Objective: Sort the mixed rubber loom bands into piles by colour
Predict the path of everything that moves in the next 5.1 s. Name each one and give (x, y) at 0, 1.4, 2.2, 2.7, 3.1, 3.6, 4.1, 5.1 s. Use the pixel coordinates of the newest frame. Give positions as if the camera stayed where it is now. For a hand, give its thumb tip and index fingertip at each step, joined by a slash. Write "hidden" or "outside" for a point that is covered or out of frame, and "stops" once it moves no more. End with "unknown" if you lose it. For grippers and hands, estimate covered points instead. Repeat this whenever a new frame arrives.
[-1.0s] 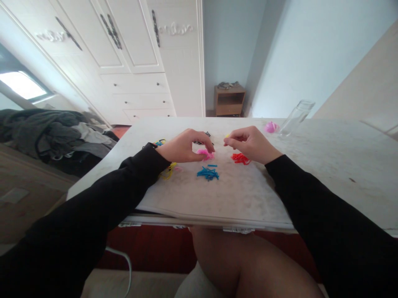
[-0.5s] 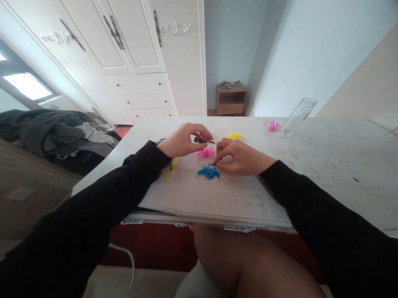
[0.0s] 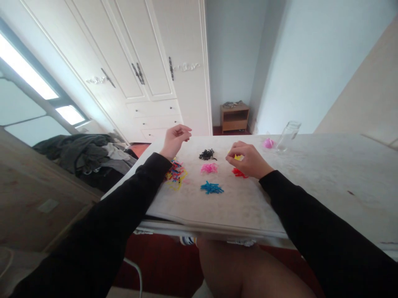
small bunch of mixed loom bands: hidden hidden (169, 160) (172, 158) (175, 157) (216, 158) (223, 160) (223, 159)
left hand: (191, 135)/(191, 132) (171, 161)/(167, 161) (171, 165)/(169, 158) (175, 162)/(170, 159) (178, 160)/(174, 157) (218, 159)/(215, 151) (225, 163)/(222, 154) (225, 160)/(223, 157)
right hand: (228, 157)/(231, 163) (230, 157)/(234, 162) (231, 158)/(235, 163) (231, 158)/(236, 163) (231, 159)/(236, 163) (227, 155)/(230, 159) (224, 157)/(224, 159) (228, 152)/(230, 155)

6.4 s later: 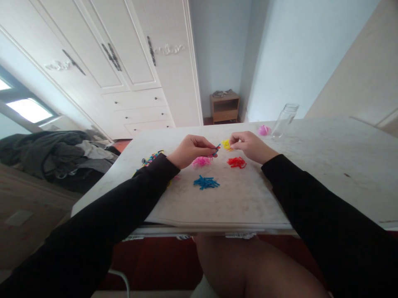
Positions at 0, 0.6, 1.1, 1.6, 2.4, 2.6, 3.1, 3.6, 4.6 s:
blue loom band: hidden (220, 151) (223, 145) (214, 177) hidden hidden hidden hidden hidden
red loom band: hidden hidden hidden hidden (219, 149) (219, 149) (233, 153) hidden hidden
right hand: (233, 147)/(234, 148) (222, 150)/(222, 152) (225, 145)/(228, 148) (214, 177)/(217, 181) (220, 151)/(221, 153) (222, 149)/(223, 152) (238, 151)/(242, 153) (238, 152)/(246, 153) (222, 153)/(226, 155)

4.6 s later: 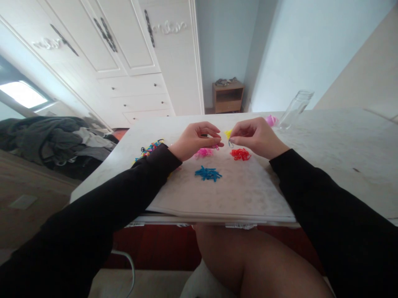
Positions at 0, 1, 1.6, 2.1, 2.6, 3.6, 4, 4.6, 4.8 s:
yellow loom band: hidden (220, 140) (234, 132) hidden hidden hidden hidden hidden hidden
right hand: (226, 143)/(230, 145) (224, 141)/(223, 142) (237, 131)/(236, 133) (236, 134)/(237, 134) (216, 144)/(219, 141) (218, 149)/(221, 143) (220, 148)/(221, 145) (216, 152)/(222, 146) (218, 151)/(222, 146)

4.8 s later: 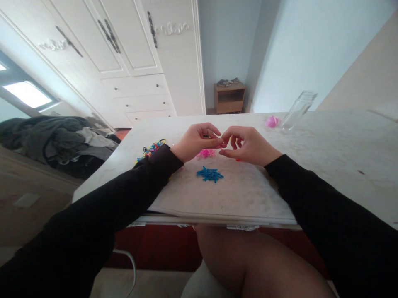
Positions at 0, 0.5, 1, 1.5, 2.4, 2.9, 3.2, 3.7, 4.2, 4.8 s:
pink loom band: hidden hidden hidden (224, 142) (210, 173) (210, 173) (210, 173) (209, 172) (209, 168) (211, 148)
left hand: (227, 143)/(219, 137) (227, 144)/(219, 139) (227, 146)/(218, 140) (225, 146)/(218, 138) (223, 132)/(211, 132) (225, 137)/(216, 134) (220, 143)/(214, 138) (215, 145)/(214, 145) (214, 143)/(215, 143) (210, 137)/(211, 135)
right hand: (220, 152)/(224, 146) (224, 147)/(225, 147) (225, 145)/(226, 148) (228, 143)/(228, 145) (217, 147)/(221, 148) (221, 142)/(224, 145) (222, 142)/(224, 142) (211, 170)/(212, 171) (212, 167)/(211, 171) (216, 147)/(215, 154)

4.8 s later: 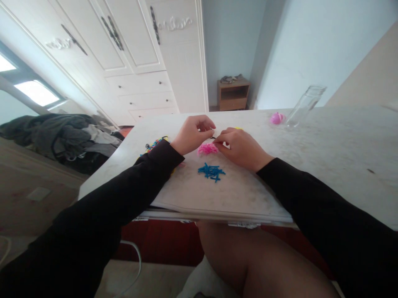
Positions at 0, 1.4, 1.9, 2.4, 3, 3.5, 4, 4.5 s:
small bunch of mixed loom bands: hidden (157, 141) (164, 136) (205, 130) (219, 134) (220, 136) (219, 137) (220, 141)
red loom band: hidden hidden hidden hidden hidden (223, 134) (239, 140) hidden
left hand: (213, 133)/(214, 132) (159, 143)/(159, 143) (169, 135)/(164, 135) (208, 133)/(203, 129) (222, 140)/(217, 135) (223, 143)/(218, 137) (222, 143)/(215, 137) (222, 148)/(216, 141)
right hand: (219, 144)/(217, 151) (246, 128)/(249, 134) (246, 130)/(248, 135) (246, 128)/(248, 133) (220, 138)/(219, 138) (225, 133)/(225, 139) (242, 137)/(244, 140) (246, 138)/(251, 143)

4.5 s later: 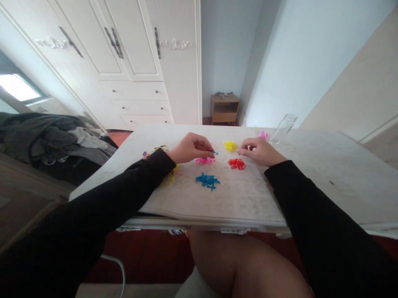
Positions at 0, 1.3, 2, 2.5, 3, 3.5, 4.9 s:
black loom band: hidden hidden (209, 174) (210, 169) (200, 139) hidden hidden
left hand: (217, 159)/(211, 153) (210, 187)/(213, 174) (209, 186)/(214, 173) (213, 174)/(216, 170) (201, 140)/(199, 138) (199, 139)/(197, 137) (170, 157)/(173, 152)

